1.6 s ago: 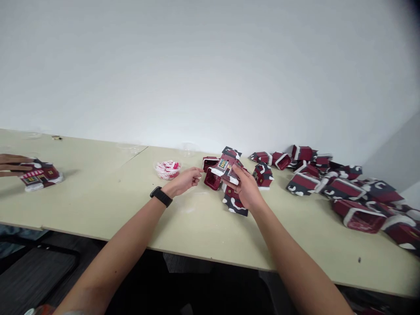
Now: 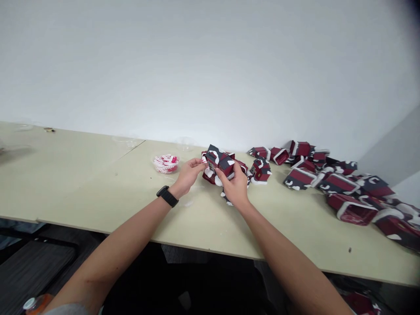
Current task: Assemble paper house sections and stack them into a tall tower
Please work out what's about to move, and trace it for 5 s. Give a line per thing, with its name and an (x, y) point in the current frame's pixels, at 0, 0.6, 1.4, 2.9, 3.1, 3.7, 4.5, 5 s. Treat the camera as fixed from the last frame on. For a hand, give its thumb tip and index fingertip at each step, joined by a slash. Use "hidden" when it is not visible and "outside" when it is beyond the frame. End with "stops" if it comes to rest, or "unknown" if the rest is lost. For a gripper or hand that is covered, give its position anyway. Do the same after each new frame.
small maroon paper house section: (220, 165) (219, 165) (219, 165) (205, 161) (186, 157) (191, 168) (192, 167) (189, 161)
red and white striped awning: (204, 160) (209, 166) (211, 166) (202, 157) (188, 157) hidden hidden hidden
left hand: (209, 165)/(206, 166) (213, 165)/(208, 171) (213, 165)/(210, 169) (205, 156)/(203, 155) (193, 156)/(182, 154) (196, 168)/(185, 154) (194, 168)/(188, 154) (194, 167)/(194, 154)
right hand: (217, 168)/(223, 164) (219, 168)/(224, 165) (218, 169)/(222, 162) (226, 165)/(225, 158) (235, 163)/(236, 160) (231, 170)/(233, 162) (236, 168)/(238, 160) (249, 164)/(252, 157)

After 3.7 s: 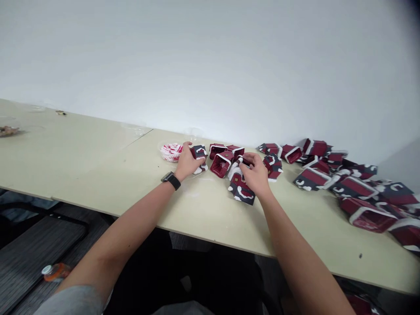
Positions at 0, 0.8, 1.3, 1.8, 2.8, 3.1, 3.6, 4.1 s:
small maroon paper house section: (199, 158) (200, 158) (196, 149) (195, 150) (204, 157) (199, 156) (189, 155) (189, 155)
maroon paper house section: (241, 187) (241, 187) (241, 187) (241, 187) (241, 190) (235, 182) (229, 161) (221, 159)
left hand: (204, 160)/(193, 145) (202, 159)/(196, 144) (202, 158)/(203, 145) (199, 151)/(203, 146) (201, 152)/(206, 156) (212, 157)/(214, 158) (226, 168)/(220, 150) (213, 156)/(212, 148)
right hand: (240, 164)/(243, 156) (246, 162)/(249, 154) (261, 159)/(265, 151) (265, 158)/(262, 159) (239, 174)/(247, 176) (238, 167)/(247, 172) (245, 154)/(242, 156) (252, 151)/(243, 168)

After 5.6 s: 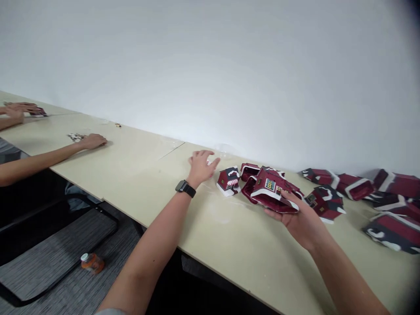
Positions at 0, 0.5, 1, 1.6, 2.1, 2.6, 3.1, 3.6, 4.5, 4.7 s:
small maroon paper house section: (228, 181) (235, 182) (236, 183) (244, 181) stops
red and white striped awning: hidden hidden hidden hidden hidden hidden hidden (243, 173) (252, 182) (256, 187)
left hand: (218, 161)/(216, 158) (235, 184)/(239, 174) (239, 185)/(241, 172) (203, 167)/(205, 171) (203, 167)/(204, 174) (207, 161)/(205, 169) (207, 165)/(204, 173) (243, 170)/(239, 177) (258, 182)/(248, 180) (259, 184)/(250, 181)
right hand: (277, 191)/(273, 186) (278, 191)/(275, 188) (278, 190)/(274, 186) (277, 190)/(274, 186) (277, 189)/(273, 185) (277, 189)/(274, 185) (277, 189)/(274, 185) (277, 187)/(287, 180) (268, 194)/(286, 178) (267, 195)/(283, 177)

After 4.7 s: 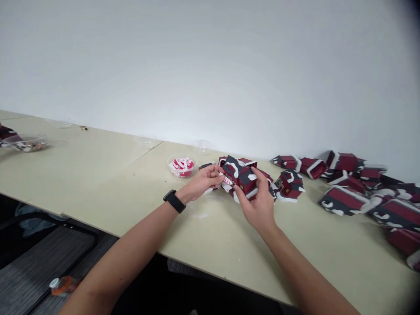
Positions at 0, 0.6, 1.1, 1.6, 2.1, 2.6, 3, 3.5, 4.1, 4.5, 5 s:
maroon paper house section: (239, 178) (237, 178) (237, 178) (237, 178) (237, 179) (238, 180) (235, 185) (237, 190) (238, 188) (237, 189) (240, 186)
red and white striped awning: (227, 180) (228, 181) (227, 181) (227, 181) (228, 181) (229, 181) (233, 183) (235, 190) (235, 190) (235, 189) (235, 186)
left hand: (228, 177)/(222, 175) (229, 178)/(220, 172) (229, 177)/(221, 171) (228, 178)/(220, 171) (228, 178)/(220, 172) (231, 178)/(221, 171) (234, 180)/(232, 173) (240, 191)/(231, 177) (241, 193)/(231, 171) (243, 193)/(233, 179) (239, 189)/(232, 169)
right hand: (238, 186)/(251, 168) (235, 188)/(249, 169) (235, 188)/(248, 169) (235, 188)/(247, 169) (235, 188)/(246, 169) (235, 188)/(247, 170) (234, 188)/(244, 172) (236, 189)/(242, 178) (237, 188)/(245, 169) (238, 188)/(240, 178) (236, 187)/(245, 173)

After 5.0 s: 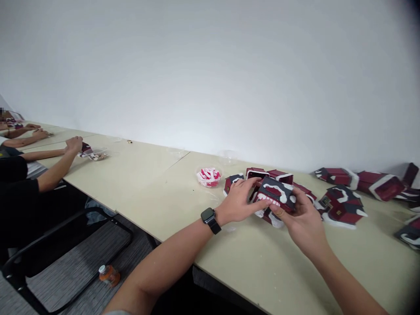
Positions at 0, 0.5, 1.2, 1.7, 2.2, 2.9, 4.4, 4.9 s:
small maroon paper house section: (233, 184) (233, 184) (233, 184) (233, 184) (233, 184) (239, 189) (251, 188) (259, 197)
maroon paper house section: (275, 200) (273, 203) (273, 201) (273, 201) (273, 200) (280, 194) (290, 191) (285, 193)
red and white striped awning: (268, 199) (267, 202) (267, 201) (267, 200) (269, 200) (277, 192) (290, 187) (280, 196)
left hand: (274, 204)/(264, 181) (271, 206)/(264, 187) (271, 202)/(266, 192) (271, 202)/(266, 193) (263, 193)/(260, 197) (243, 189)/(237, 180) (249, 194)/(253, 178) (265, 210)/(265, 181)
right hand: (270, 201)/(280, 187) (269, 202)/(277, 188) (269, 200)/(278, 186) (269, 200)/(277, 186) (269, 199)/(281, 185) (282, 192)/(295, 183) (289, 191)/(306, 186) (283, 202)/(302, 183)

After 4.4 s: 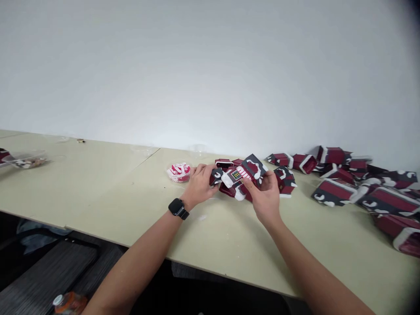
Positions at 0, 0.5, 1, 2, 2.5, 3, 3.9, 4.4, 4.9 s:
small maroon paper house section: (216, 179) (221, 186) (225, 208) (227, 214) (228, 213) stops
maroon paper house section: (245, 177) (240, 179) (234, 182) (231, 186) stops
red and white striped awning: (244, 173) (237, 182) (232, 183) (228, 186) stops
left hand: (215, 184)/(217, 169) (227, 196)/(226, 171) (231, 206)/(228, 173) (228, 213)/(233, 185) (227, 213)/(231, 183) (228, 214)/(232, 185) (232, 209)/(230, 183) (233, 202)/(231, 183) (232, 202)/(232, 184)
right hand: (243, 176)/(255, 171) (238, 186)/(252, 169) (235, 187)/(239, 171) (236, 186)/(238, 173) (239, 184)/(237, 172) unknown

